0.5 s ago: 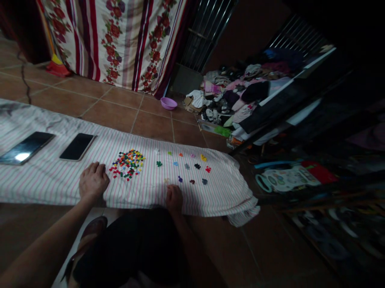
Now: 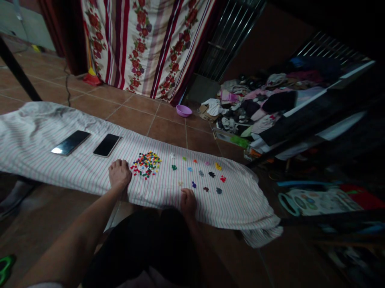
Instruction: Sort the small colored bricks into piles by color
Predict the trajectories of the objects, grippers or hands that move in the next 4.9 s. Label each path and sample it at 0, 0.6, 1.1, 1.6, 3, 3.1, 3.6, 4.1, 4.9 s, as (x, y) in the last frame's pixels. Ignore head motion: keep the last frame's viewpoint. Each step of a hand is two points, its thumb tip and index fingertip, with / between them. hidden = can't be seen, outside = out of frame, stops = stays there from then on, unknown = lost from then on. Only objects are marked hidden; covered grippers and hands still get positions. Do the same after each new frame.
small light blue brick: hidden hidden (156, 173) (160, 172) (191, 168) stops
right hand: (185, 193)/(181, 191) (161, 176)/(156, 171) (157, 175)/(154, 172) (161, 174)/(159, 172) (194, 172)/(190, 168) (195, 171)/(190, 168) (166, 171)/(162, 167) (158, 172)/(155, 170) (159, 173)/(157, 170)

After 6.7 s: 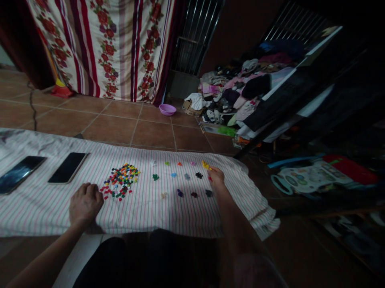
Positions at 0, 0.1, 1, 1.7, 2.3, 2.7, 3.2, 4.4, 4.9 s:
small brown brick: hidden hidden hidden hidden hidden hidden hidden (132, 172) (149, 180)
right hand: (208, 169)/(208, 167) (208, 168)/(208, 166) (196, 165)/(195, 164) (131, 171)/(131, 165) (126, 186)/(127, 176) (119, 199)/(121, 184) (117, 202)/(118, 187) (133, 173)/(132, 173) (151, 184)/(150, 180)

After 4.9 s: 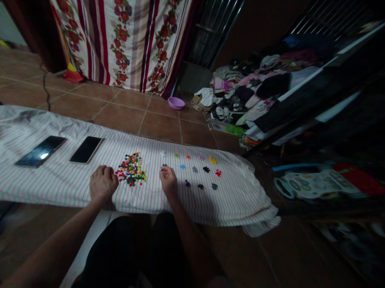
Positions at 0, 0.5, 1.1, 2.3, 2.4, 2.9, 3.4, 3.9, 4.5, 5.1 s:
small brown brick: (161, 169) (201, 188) (202, 188) (200, 187) (200, 187) hidden hidden hidden hidden hidden
right hand: (162, 172)/(161, 169) (202, 192)/(201, 187) (202, 190)/(204, 185) (148, 174)/(144, 172) (147, 174)/(142, 172) (146, 173)/(142, 171) (143, 172)/(142, 171) (140, 171)/(141, 169) (143, 171)/(141, 170) (139, 171)/(140, 170)

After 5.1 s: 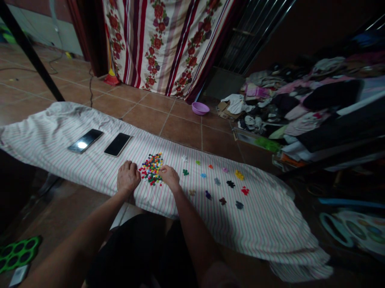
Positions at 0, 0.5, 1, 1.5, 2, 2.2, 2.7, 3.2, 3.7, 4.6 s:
small dark gray brick: (159, 170) (165, 169) (169, 175) (189, 193) (243, 214) (244, 213) (245, 211) (244, 210) stops
right hand: (160, 173)/(160, 172) (165, 166)/(164, 169) (171, 173)/(169, 173) (190, 190)/(188, 190) (243, 214)/(241, 216) (248, 217)/(245, 217) (248, 216)/(244, 212) (231, 204)/(229, 201) (167, 184)/(163, 182) (157, 173)/(154, 172)

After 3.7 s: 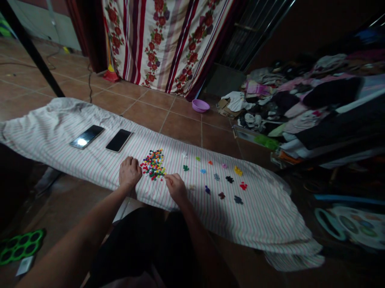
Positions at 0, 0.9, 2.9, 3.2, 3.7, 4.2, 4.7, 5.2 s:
small dark gray brick: hidden (156, 164) (234, 204) (244, 210) (242, 205) stops
right hand: (168, 179)/(163, 177) (158, 168)/(155, 168) (233, 203)/(231, 201) (246, 213)/(243, 209) (243, 209)/(241, 204) (241, 206)/(239, 201) (242, 207)/(241, 202) (189, 189)/(186, 185)

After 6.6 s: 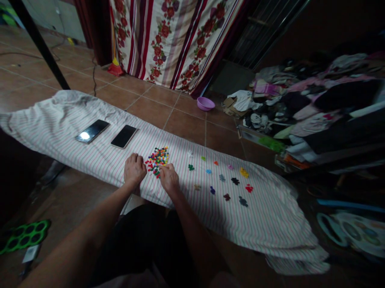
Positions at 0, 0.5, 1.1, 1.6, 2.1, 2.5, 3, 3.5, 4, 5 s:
small pink brick: hidden hidden hidden hidden hidden (159, 161) (165, 159) (204, 162) (235, 170) (233, 169)
right hand: (161, 170)/(158, 168) (160, 168)/(157, 165) (161, 167)/(157, 165) (159, 164)/(157, 166) (159, 164)/(157, 164) (159, 163)/(157, 163) (165, 164)/(163, 160) (206, 164)/(202, 163) (237, 172)/(233, 170) (235, 175)/(231, 167)

